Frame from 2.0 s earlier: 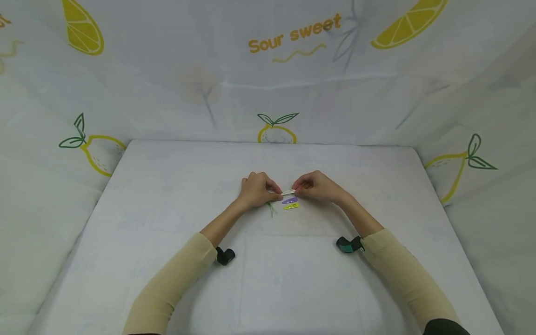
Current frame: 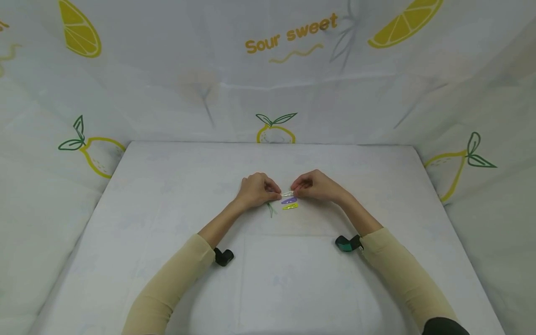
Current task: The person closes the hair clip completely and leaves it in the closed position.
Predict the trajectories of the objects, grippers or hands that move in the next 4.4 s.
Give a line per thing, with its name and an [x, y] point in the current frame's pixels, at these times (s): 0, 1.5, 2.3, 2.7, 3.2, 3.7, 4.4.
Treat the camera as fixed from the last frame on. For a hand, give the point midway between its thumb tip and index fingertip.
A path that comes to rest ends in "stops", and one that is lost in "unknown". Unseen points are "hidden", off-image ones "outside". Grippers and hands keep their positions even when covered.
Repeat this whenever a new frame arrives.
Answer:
left hand: [286, 195] [273, 191] stops
right hand: [301, 193] [288, 190] [284, 191] stops

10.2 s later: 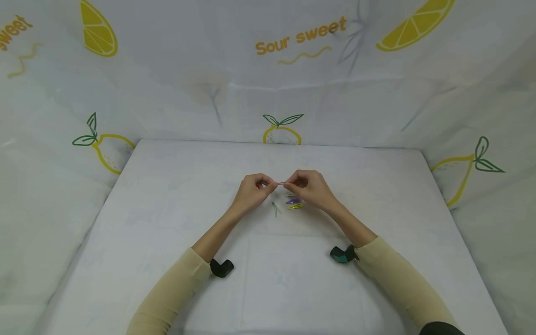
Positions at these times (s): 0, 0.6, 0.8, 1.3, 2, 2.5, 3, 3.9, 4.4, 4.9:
pink snap hair clip: [281, 183] [281, 186] [281, 185] [281, 186] [279, 187] [277, 188] [276, 190] stops
left hand: [282, 186] [282, 188] [282, 188] [281, 188] [279, 189] [277, 191] [275, 192] stops

